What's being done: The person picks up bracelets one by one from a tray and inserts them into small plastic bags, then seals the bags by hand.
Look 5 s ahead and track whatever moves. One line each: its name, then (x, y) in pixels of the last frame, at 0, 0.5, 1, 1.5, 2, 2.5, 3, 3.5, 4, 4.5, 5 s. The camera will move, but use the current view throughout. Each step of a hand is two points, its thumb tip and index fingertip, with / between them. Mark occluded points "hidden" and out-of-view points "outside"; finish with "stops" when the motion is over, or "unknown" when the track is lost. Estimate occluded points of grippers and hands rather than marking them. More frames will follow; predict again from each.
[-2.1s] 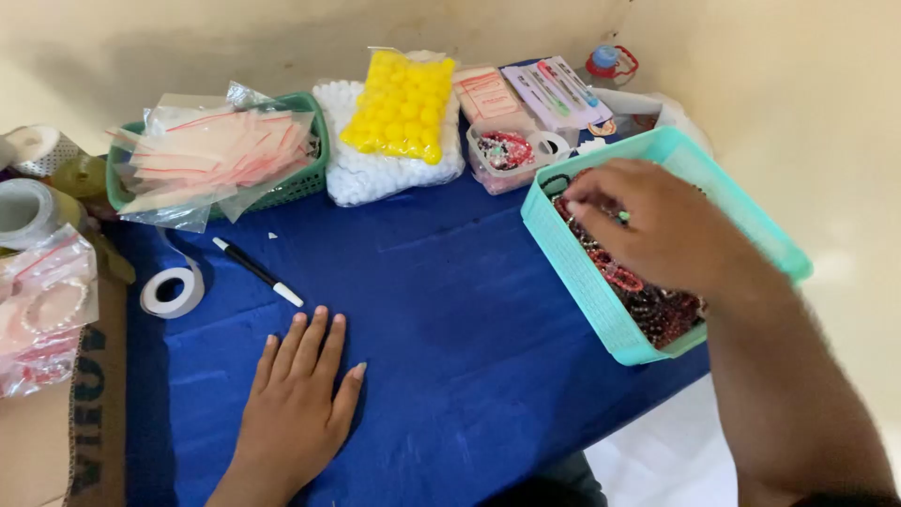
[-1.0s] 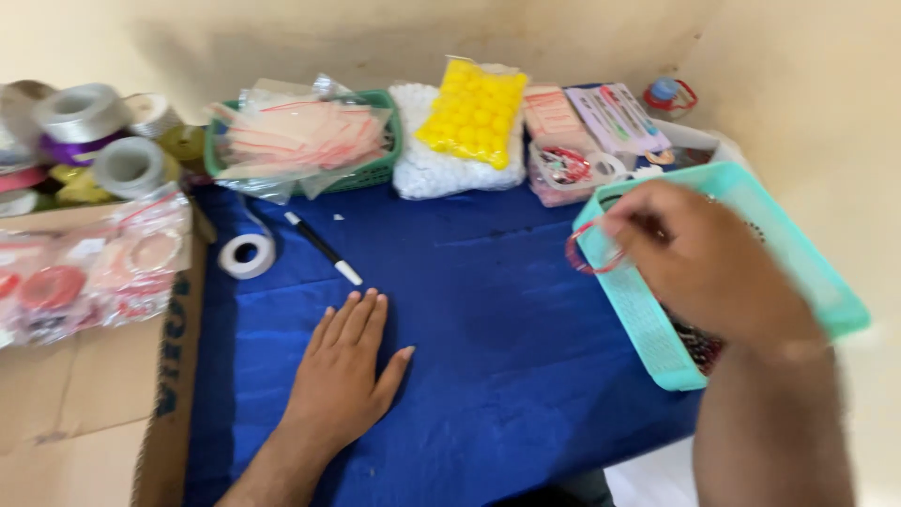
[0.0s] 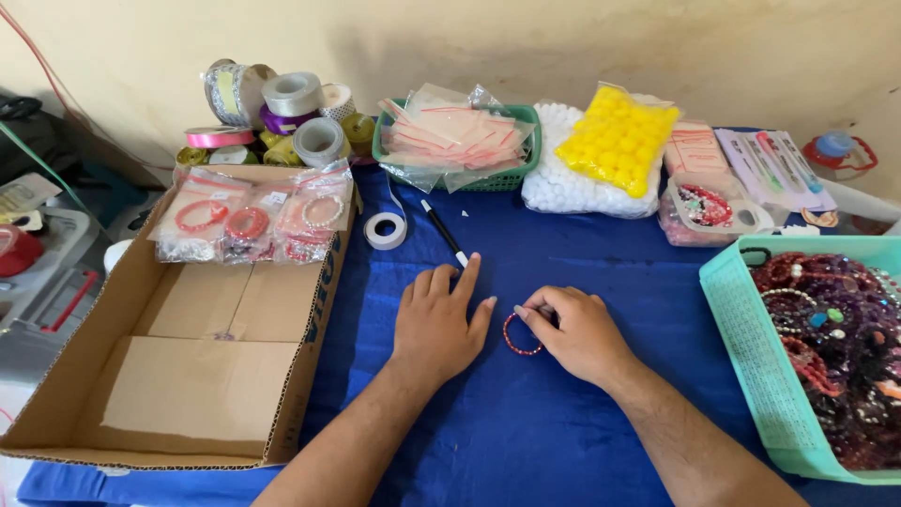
red beaded bracelet: (525, 332) (525, 336) (528, 336) (528, 337) (530, 335) (535, 337) (535, 337) (535, 337) (547, 312) (540, 307) (527, 313)
small clear zip bag: hidden hidden hidden hidden hidden (520, 293) (515, 337) (505, 337) (503, 337) (516, 345) (513, 351)
black pen with white cap: (445, 234) (425, 220) (402, 224) stops
left hand: (490, 303)/(474, 256) (457, 275)/(431, 267) (434, 276)/(398, 267) (434, 203)/(433, 159) (440, 175)/(440, 166) (484, 293)/(481, 282) (521, 329)/(511, 310) (500, 306)/(503, 312) (503, 299)/(503, 304) (518, 311)/(516, 311) (516, 317)/(520, 323)
right hand: (521, 313)/(529, 313) (521, 315)/(529, 317) (523, 315)/(531, 318) (522, 316)/(533, 320) (523, 314)/(532, 319) (548, 292)/(545, 280) (534, 316)/(523, 321) (555, 299)/(537, 297) (547, 322)/(549, 307) (544, 314)/(535, 289) (550, 307)/(540, 310)

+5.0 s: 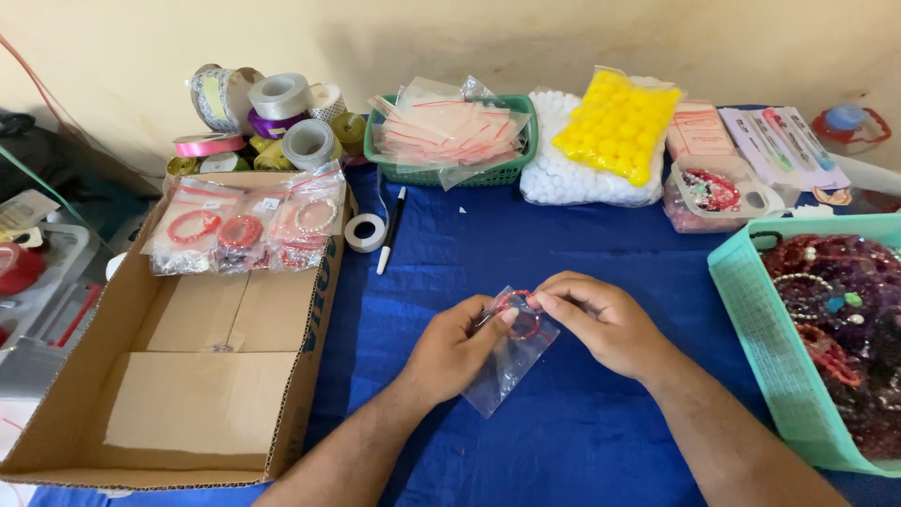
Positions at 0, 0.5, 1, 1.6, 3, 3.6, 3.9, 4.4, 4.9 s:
red beaded bracelet: (518, 315) (506, 323) (513, 345) (516, 360) (531, 370) (538, 373) (536, 377) (540, 380) (526, 369)
small clear zip bag: (508, 353) (501, 354) (509, 349) (517, 338) (523, 349) (531, 352) (528, 355) (532, 358) (521, 349)
left hand: (510, 318)/(516, 324) (504, 312)/(514, 316) (504, 310)/(516, 309) (503, 306)/(514, 308) (502, 310)/(513, 316) (503, 309)/(520, 312) (503, 312)/(517, 317) (506, 315)/(516, 319) (496, 306)/(507, 315)
right hand: (544, 306)/(534, 309) (536, 334)/(526, 305) (536, 332)/(522, 312) (544, 311)/(539, 280) (530, 314)/(535, 321) (530, 312)/(530, 321) (526, 313)/(525, 320) (524, 315)/(520, 321) (531, 312)/(531, 319)

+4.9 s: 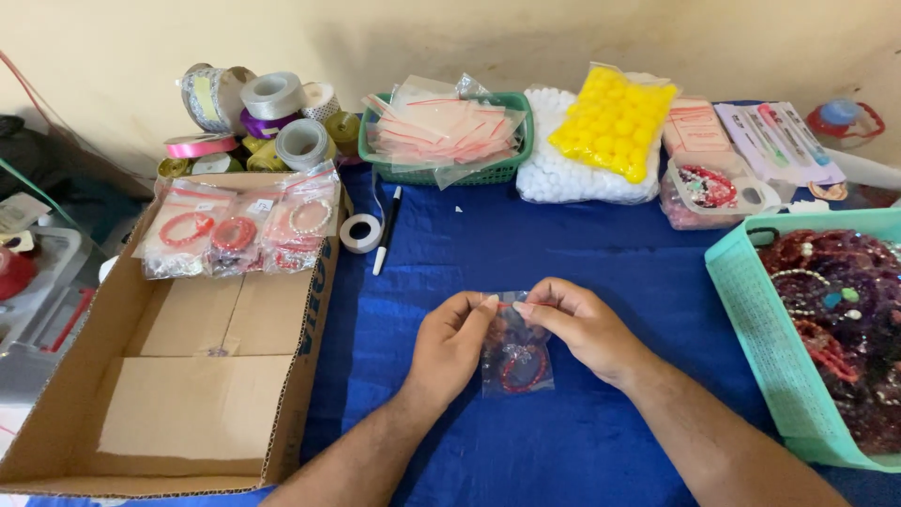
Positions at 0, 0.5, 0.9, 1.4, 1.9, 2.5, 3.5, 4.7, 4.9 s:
red beaded bracelet: (522, 366) (521, 367) (515, 366) (518, 367) (526, 378) (530, 378) (524, 367) (428, 244) (435, 248)
small clear zip bag: (517, 346) (513, 344) (509, 342) (512, 342) (519, 353) (525, 355) (518, 347) (422, 230) (431, 235)
left hand: (491, 303)/(502, 313) (495, 304)/(500, 309) (490, 301)/(495, 305) (487, 301)/(500, 309) (503, 313)/(511, 319) (505, 315)/(516, 316) (490, 305)/(499, 312) (530, 389)/(505, 388) (524, 382)/(509, 371)
right hand: (527, 309)/(526, 316) (529, 308)/(527, 314) (534, 302)/(536, 311) (533, 310)/(537, 310) (529, 319)/(527, 322) (527, 318)/(527, 320) (545, 302)/(531, 311) (439, 264)/(430, 214) (469, 270)/(461, 224)

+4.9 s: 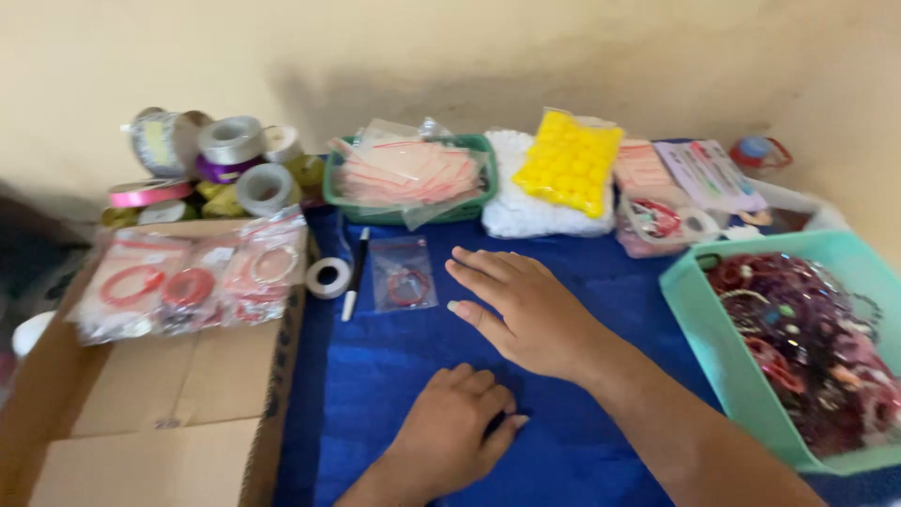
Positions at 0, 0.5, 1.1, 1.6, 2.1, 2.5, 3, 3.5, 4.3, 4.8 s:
silver beaded bracelet with blue charm: (743, 307) (743, 307) (797, 269) (835, 238) (498, 380) stops
small clear zip bag: hidden hidden hidden hidden hidden hidden hidden hidden (493, 348) (497, 399)
left hand: (519, 425)/(503, 415) (508, 422)/(504, 409) (509, 423)/(504, 409) (515, 421)/(512, 410) (484, 367)/(475, 372) (478, 348)/(460, 338) (411, 198)/(414, 178) (422, 186)/(419, 185) (430, 352)/(455, 330) (503, 393)/(496, 376)
right hand: (461, 315)/(450, 269) (777, 294)/(771, 284) (817, 271)/(820, 271) (870, 236)/(868, 234) (507, 364)/(503, 363) (501, 371)/(502, 353) (495, 389)/(492, 356) (499, 390)/(492, 355) (528, 346)/(519, 347) (507, 362)/(501, 385)

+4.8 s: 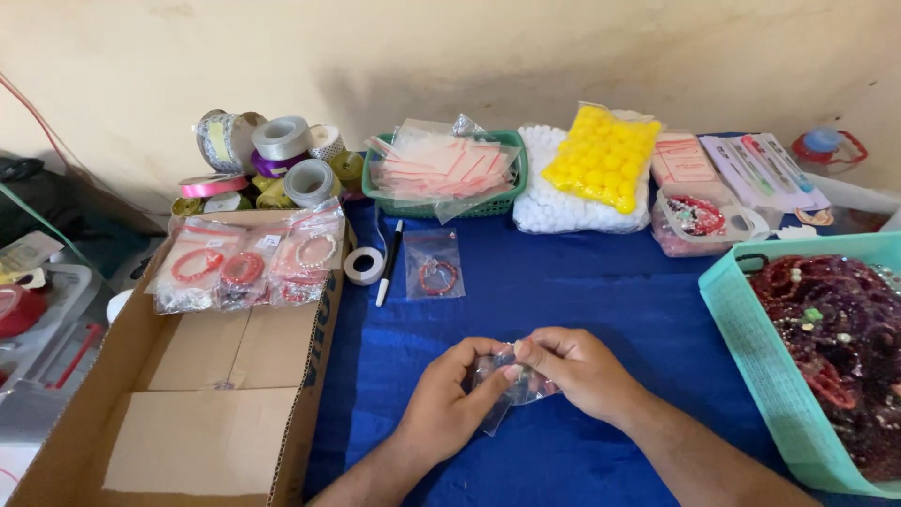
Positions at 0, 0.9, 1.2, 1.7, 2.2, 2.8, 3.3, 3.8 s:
silver beaded bracelet with blue charm: (505, 365) (505, 365) (505, 365) (505, 365) (525, 325) (527, 347) (523, 352) (512, 365)
small clear zip bag: (508, 382) (504, 366) (497, 364) (478, 342) (478, 346) (498, 369) (507, 380) (506, 390)
left hand: (512, 375)/(507, 358) (501, 358)/(499, 345) (518, 378)/(493, 331) (504, 356)/(476, 327) (509, 365)/(473, 326) (506, 365)/(488, 326) (498, 354)/(506, 340) (494, 349)/(498, 340)
right hand: (522, 346)/(516, 369) (527, 360)/(506, 339) (519, 381)/(504, 343) (515, 392)/(511, 335) (535, 343)/(538, 320) (544, 344)/(520, 326) (550, 334)/(530, 325) (528, 354)/(530, 344)

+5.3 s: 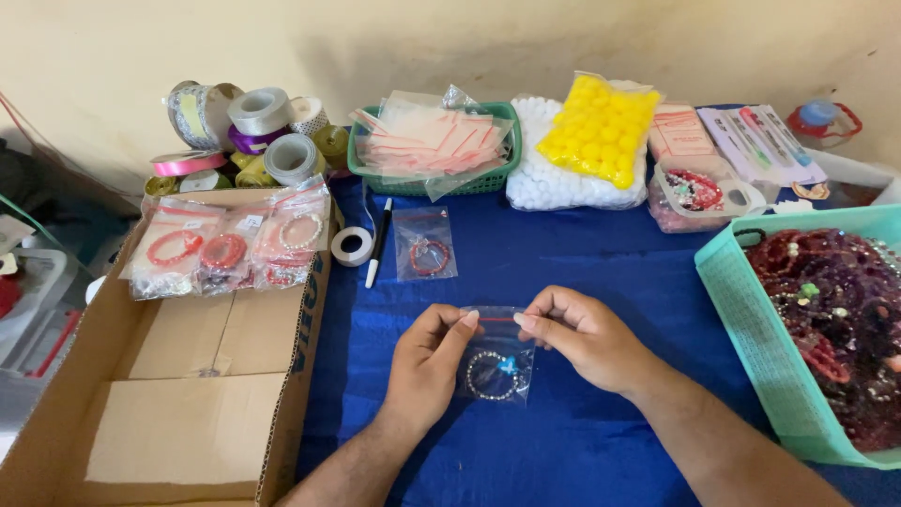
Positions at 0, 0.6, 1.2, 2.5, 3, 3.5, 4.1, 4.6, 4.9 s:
silver beaded bracelet with blue charm: (493, 376) (502, 406) (514, 401) (492, 362) (446, 275) (419, 259) stops
small clear zip bag: (496, 355) (504, 381) (514, 377) (486, 335) (433, 258) (417, 240) (424, 247) stops
left hand: (470, 322)/(475, 328) (487, 337)/(492, 343) (488, 338)/(500, 337) (450, 306)/(466, 303) (491, 338)/(470, 343) (499, 352)/(483, 360) (502, 356)/(490, 357) stops
right hand: (527, 322)/(528, 328) (512, 342)/(510, 345) (508, 340)/(509, 341) (512, 350)/(502, 321) (462, 255)/(459, 249) (433, 244)/(451, 228) (614, 220)/(628, 211) (797, 291)/(818, 293) (818, 244)/(839, 250)

